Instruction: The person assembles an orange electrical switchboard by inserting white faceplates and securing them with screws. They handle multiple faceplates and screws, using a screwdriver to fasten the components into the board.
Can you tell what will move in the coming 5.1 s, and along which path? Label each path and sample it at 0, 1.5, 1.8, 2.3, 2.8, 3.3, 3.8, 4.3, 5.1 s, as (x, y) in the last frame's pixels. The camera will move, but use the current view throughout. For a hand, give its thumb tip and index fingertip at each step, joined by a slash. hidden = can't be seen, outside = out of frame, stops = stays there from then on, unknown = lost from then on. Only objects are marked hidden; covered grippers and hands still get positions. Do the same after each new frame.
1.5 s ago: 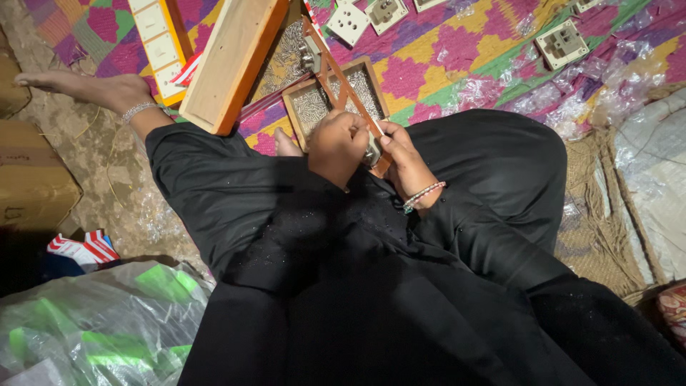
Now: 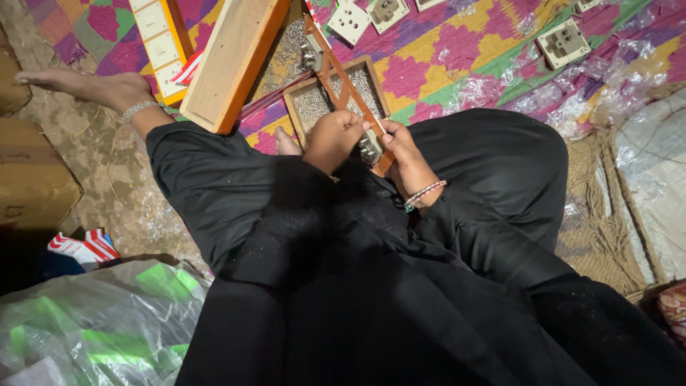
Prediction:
orange switchboard plate with two white sockets: (343, 91) (346, 92) (345, 91) (345, 91) (365, 77) (386, 73) (380, 73) (358, 100) (318, 146)
left hand: (369, 123)/(366, 133) (354, 135)/(372, 130) (359, 134)/(373, 132) (371, 135)/(373, 134) (329, 113)/(329, 106) (360, 106)/(353, 103) (353, 107)/(352, 108) (331, 171)/(330, 171) (334, 180)/(331, 180)
right hand: (387, 135)/(375, 124) (388, 135)/(376, 124) (387, 133)/(377, 123) (389, 135)/(379, 124) (413, 122)/(398, 109) (423, 113)/(409, 103) (421, 115)/(406, 106) (410, 133)/(378, 127) (375, 174)/(345, 169)

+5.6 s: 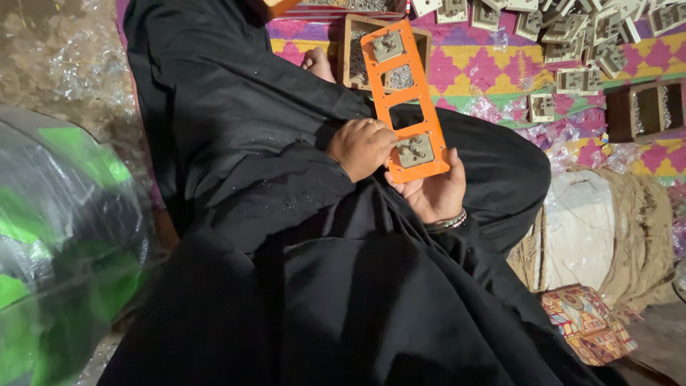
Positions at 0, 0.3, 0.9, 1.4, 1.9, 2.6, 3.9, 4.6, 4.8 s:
left hand: (391, 143)/(389, 142) (392, 147)/(392, 145) (398, 153)/(396, 150) (395, 146)/(394, 144) (399, 158)/(398, 152) (393, 146)/(395, 144) (391, 148)/(395, 138) stops

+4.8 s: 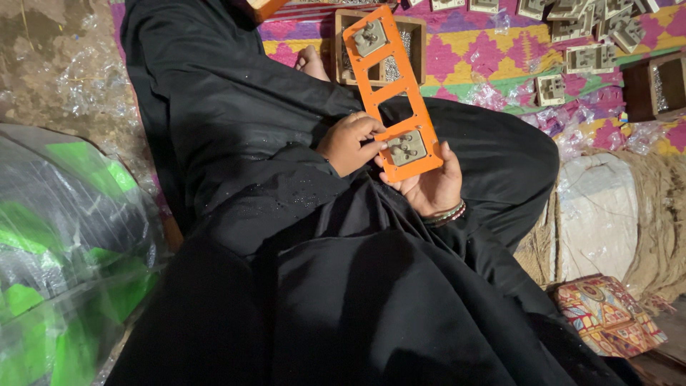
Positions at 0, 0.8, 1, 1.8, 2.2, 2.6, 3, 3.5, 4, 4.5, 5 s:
orange switchboard plate with two white sockets: (391, 91) (390, 93) (391, 94) (391, 95) (389, 96) (392, 93) (362, 100) (339, 129) (319, 99) stops
left hand: (382, 143)/(380, 133) (381, 144)/(380, 133) (376, 134)/(380, 129) (376, 136)/(380, 130) (380, 145)/(379, 136) (367, 129)/(367, 123) (359, 143)/(357, 112) (337, 154)/(360, 104) (331, 115)/(326, 59) (327, 109)/(325, 58) (329, 111)/(329, 63)
right hand: (450, 142)/(399, 131) (448, 141)/(398, 130) (448, 142)/(398, 131) (446, 143)/(397, 132) (446, 143)/(397, 133) (437, 148)/(410, 129) (398, 171)/(402, 138) (380, 194)/(382, 156) (430, 161)/(434, 135) (403, 196)/(397, 182) (397, 161)/(393, 158)

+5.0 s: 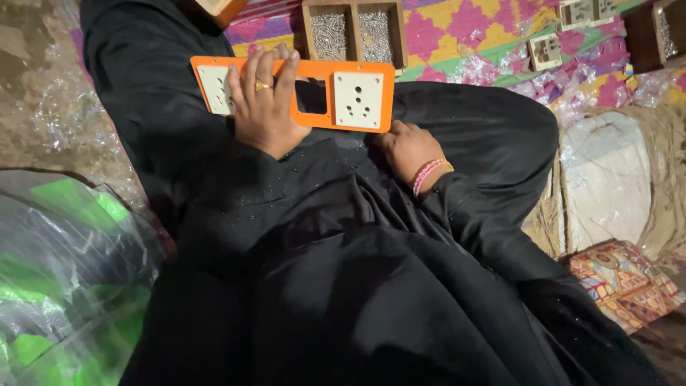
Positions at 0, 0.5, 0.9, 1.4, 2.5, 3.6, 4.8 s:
orange switchboard plate with two white sockets: (294, 93) (293, 97) (292, 98) (293, 100) (294, 105) (293, 114) (322, 95)
left hand: (306, 104)/(293, 55) (302, 112)/(300, 62) (304, 121)/(302, 67) (310, 121)/(305, 71) (309, 132)/(309, 78) (308, 142)/(308, 88) (329, 85)/(328, 63)
right hand: (386, 146)/(382, 142) (411, 131)/(414, 125) (397, 139)/(398, 133) (375, 144)/(374, 140) (380, 152)/(364, 142) (382, 158)/(367, 152) (386, 128)/(387, 108)

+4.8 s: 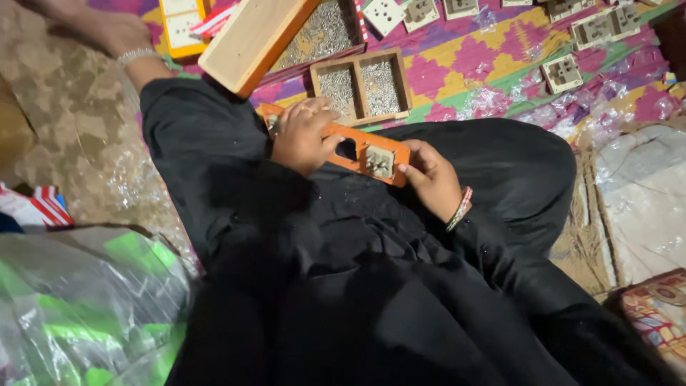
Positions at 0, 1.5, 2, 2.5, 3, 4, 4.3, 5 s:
orange switchboard plate with two white sockets: (334, 145) (421, 32) stops
left hand: (339, 136)/(336, 118) (388, 108)/(375, 94) (435, 69)/(435, 64) (437, 67)/(438, 64) (435, 67)/(433, 65) (439, 75)/(438, 71) (439, 77)/(440, 72) (434, 84)/(439, 76)
right hand: (399, 166)/(398, 147) (445, 82)/(452, 71) (428, 89)/(437, 76) (423, 92)/(430, 80) (420, 92)/(427, 82) stops

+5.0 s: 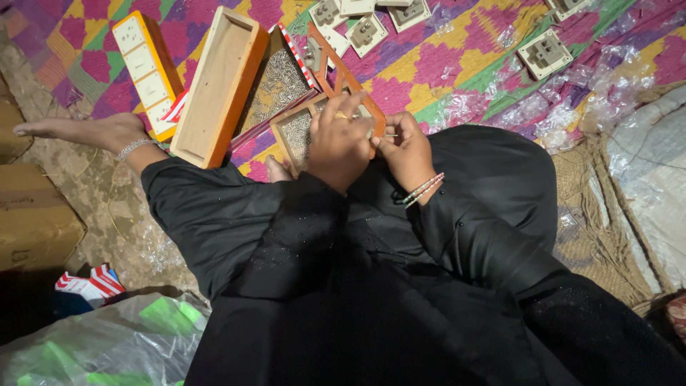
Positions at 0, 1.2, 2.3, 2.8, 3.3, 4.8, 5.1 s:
left hand: (367, 137)/(373, 125) (341, 138)/(341, 138) (373, 136)/(370, 134) (377, 142)/(372, 140) (371, 134)/(370, 134) (364, 137)/(361, 132) (367, 137)/(362, 134)
right hand: (373, 138)/(381, 125) (382, 127)/(390, 110) (388, 121)/(396, 104) (388, 118)/(398, 104) (388, 120)/(399, 105) stops

